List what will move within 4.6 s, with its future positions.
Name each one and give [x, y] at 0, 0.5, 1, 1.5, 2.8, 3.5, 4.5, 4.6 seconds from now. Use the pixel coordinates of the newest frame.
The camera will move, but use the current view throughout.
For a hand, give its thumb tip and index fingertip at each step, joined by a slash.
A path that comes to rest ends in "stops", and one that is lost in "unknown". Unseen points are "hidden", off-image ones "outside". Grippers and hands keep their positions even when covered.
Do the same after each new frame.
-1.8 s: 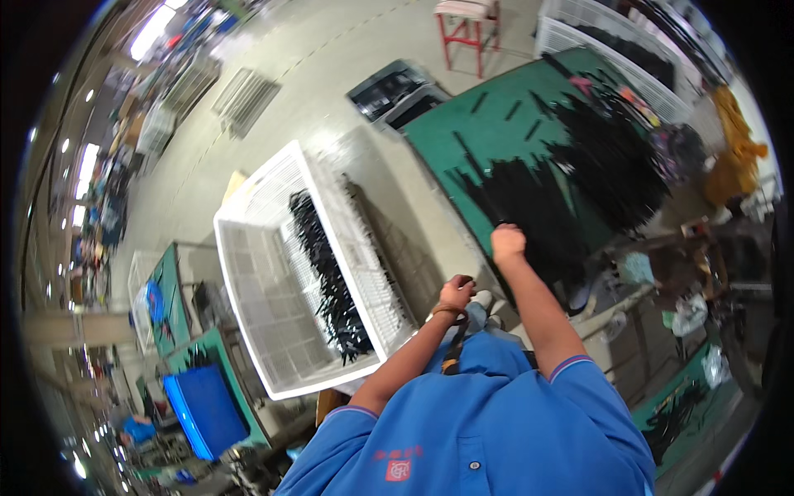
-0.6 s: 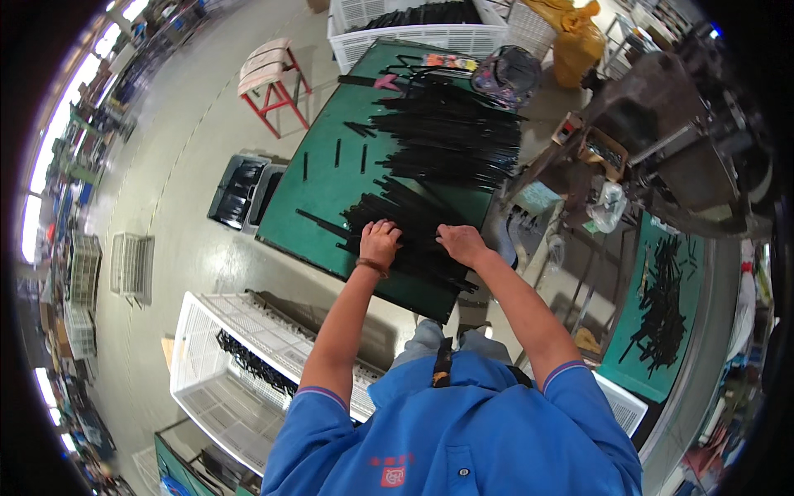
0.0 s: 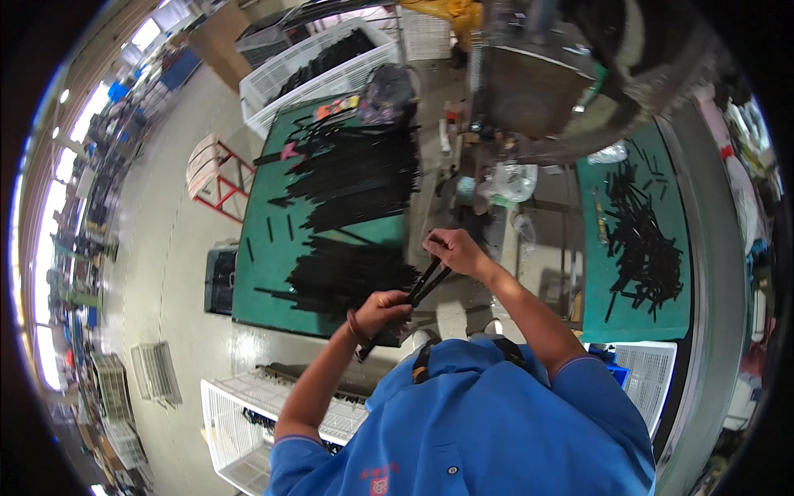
long black metal strip: [407, 299] [459, 261] [486, 236] [484, 233] [471, 227] [464, 224] [471, 248] [472, 249]
long black metal strip: [413, 301] [465, 264] [491, 236] [488, 234] [501, 233] [505, 234] [497, 249] [498, 250]
left hand: [409, 308]/[412, 306] [464, 261]/[467, 256] [488, 211]/[495, 208] [485, 201]/[489, 202] [473, 230]/[477, 228] [470, 222]/[477, 226] [479, 215]/[484, 224] [479, 216]/[484, 225]
right hand: [424, 247]/[428, 251] [500, 171]/[501, 167] [513, 168]/[516, 167] [508, 184]/[512, 180] [489, 189]/[490, 198] [498, 213]/[498, 222] [499, 258]/[504, 265] [500, 256]/[505, 264]

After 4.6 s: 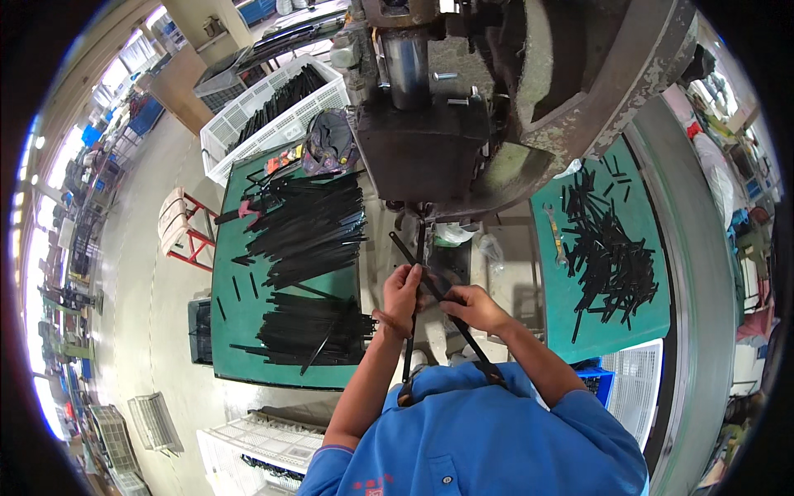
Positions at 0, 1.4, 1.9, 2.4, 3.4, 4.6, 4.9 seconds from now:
long black metal strip: [414, 301] [414, 301] [407, 313] [414, 318] [409, 310] [415, 304] [413, 302]
short black metal strip: hidden hidden hidden hidden hidden [450, 262] [442, 239]
short black metal strip: hidden hidden hidden hidden hidden [467, 286] [461, 270]
right hand: [444, 304]/[451, 310] [428, 221]/[430, 218] [582, 297]/[585, 299] [587, 274]/[595, 277] [609, 271]/[612, 271] [461, 270]/[465, 272] [456, 260]/[463, 264]

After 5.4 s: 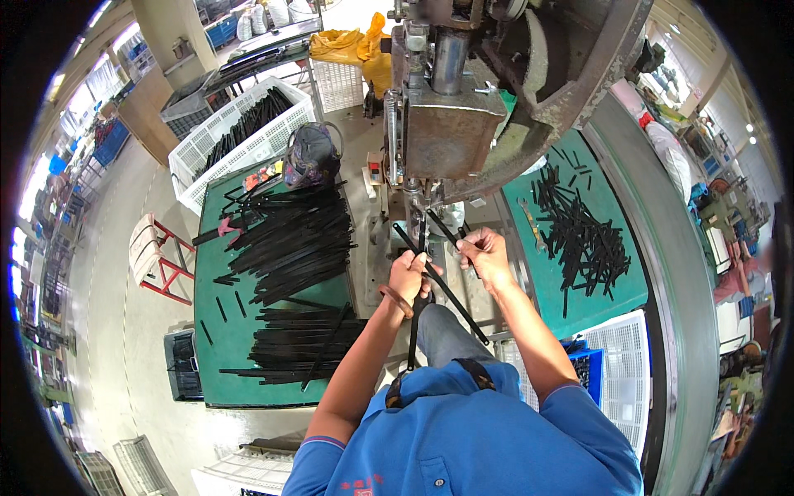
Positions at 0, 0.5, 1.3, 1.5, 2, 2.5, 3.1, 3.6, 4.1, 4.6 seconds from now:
long black metal strip: [417, 291] [414, 295] [412, 292] [388, 308] [381, 328] [386, 337] [439, 284] [429, 292] [427, 297] [385, 291]
long black metal strip: [440, 284] [439, 285] [436, 281] [416, 299] [403, 315] [409, 323] [464, 275] [453, 284] [457, 289] [398, 299]
short black metal strip: [443, 228] [439, 235] [439, 234] [406, 247] [382, 271] [383, 276] [465, 230] [461, 240] [462, 237] [380, 250]
short black metal strip: [469, 250] [460, 254] [466, 253] [442, 240] [420, 232] [406, 236] [403, 233] [401, 231] [401, 229] [348, 258]
left hand: [424, 255]/[428, 261] [422, 253]/[425, 262] [419, 255]/[424, 261] [389, 268]/[397, 274] [371, 295]/[379, 299] [373, 304]/[382, 308] [444, 246]/[452, 254] [443, 253]/[447, 263] [444, 253]/[450, 259] [393, 286]/[382, 279]
right hand: [457, 242]/[463, 245] [450, 245]/[454, 247] [455, 241]/[460, 246] [434, 233]/[441, 236] [419, 228]/[423, 233] [420, 219]/[427, 224] [475, 242]/[473, 252] [461, 302]/[449, 312] [462, 298]/[448, 308] [409, 328]/[403, 326]

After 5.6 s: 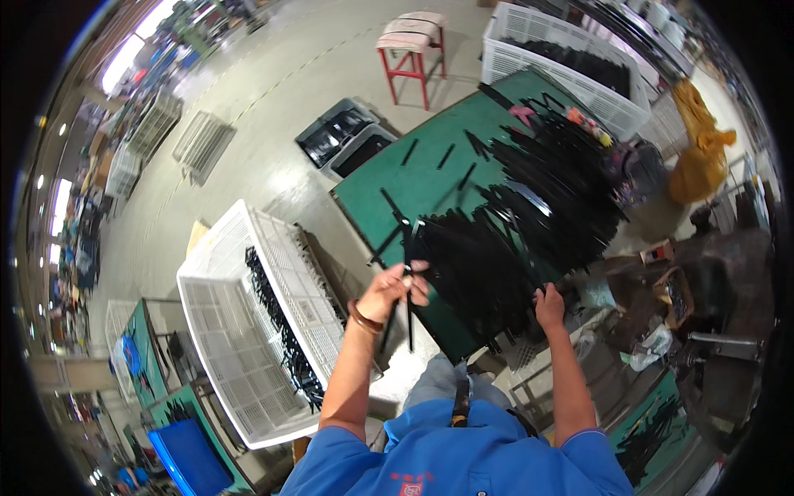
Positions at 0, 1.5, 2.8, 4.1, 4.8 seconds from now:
long black metal strip: [408, 288] [373, 223] stops
long black metal strip: [397, 295] [378, 233] stops
short black metal strip: [393, 206] [422, 222] stops
short black metal strip: [386, 243] [416, 198] stops
long black metal strip: hidden [575, 387] [604, 367] [607, 363] [600, 371]
long black metal strip: hidden [569, 396] [606, 369] [609, 386] [610, 397]
left hand: [407, 276]/[418, 265] [562, 388]/[556, 388] [620, 363]/[618, 364] [608, 368]/[605, 368] [618, 362]/[618, 362]
right hand: [537, 291]/[541, 289] [597, 407]/[594, 404] [647, 341]/[654, 336] [631, 359]/[629, 363] [627, 373]/[626, 378]

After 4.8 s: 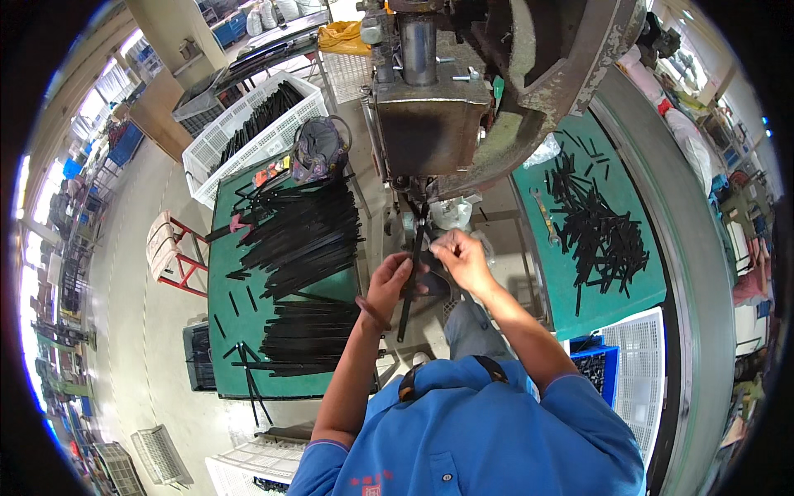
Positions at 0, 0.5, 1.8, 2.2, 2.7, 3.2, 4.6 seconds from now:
long black metal strip: [411, 279] [418, 282] [414, 296] stops
long black metal strip: [452, 273] [440, 277] [432, 291] [436, 290] [431, 290] [431, 291] [438, 286]
right hand: [434, 248]/[440, 250] [438, 277]/[439, 273] [579, 245]/[592, 251] [593, 246]/[594, 248] [584, 254]/[585, 249] [584, 252]/[583, 249] [459, 245]/[460, 263]

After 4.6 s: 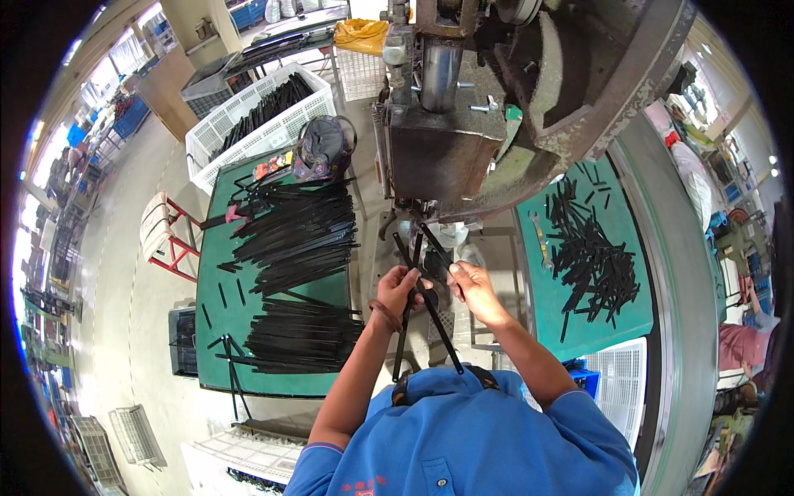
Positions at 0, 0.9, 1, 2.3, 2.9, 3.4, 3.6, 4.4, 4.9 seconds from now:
long black metal strip: [407, 306] [409, 307] [409, 307] [367, 353] [371, 359] [394, 339] [394, 338] [416, 315] [416, 314]
long black metal strip: [428, 303] [432, 306] [432, 306] [387, 345] [391, 352] [412, 331] [413, 329] [435, 315] [435, 317]
short black metal strip: [435, 244] [441, 246] [442, 244] [363, 277] [367, 280] [410, 260] [413, 260] [454, 243] [458, 247]
short black metal strip: [457, 285] [480, 307] [480, 306] [414, 250] [409, 244] stops
left hand: [415, 269]/[415, 275] [419, 266]/[421, 271] [419, 266]/[421, 271] [353, 322]/[356, 331] [358, 326]/[360, 333] [391, 306]/[396, 311] [391, 303]/[396, 310] [421, 281]/[424, 286] [424, 281]/[427, 287]
right hand: [454, 265]/[452, 283] [481, 303]/[473, 308] [481, 301]/[473, 304] [411, 246]/[408, 253] [437, 213]/[443, 205] [433, 208]/[438, 197] [442, 199]/[443, 192] [423, 225]/[426, 221] [419, 225]/[422, 221]

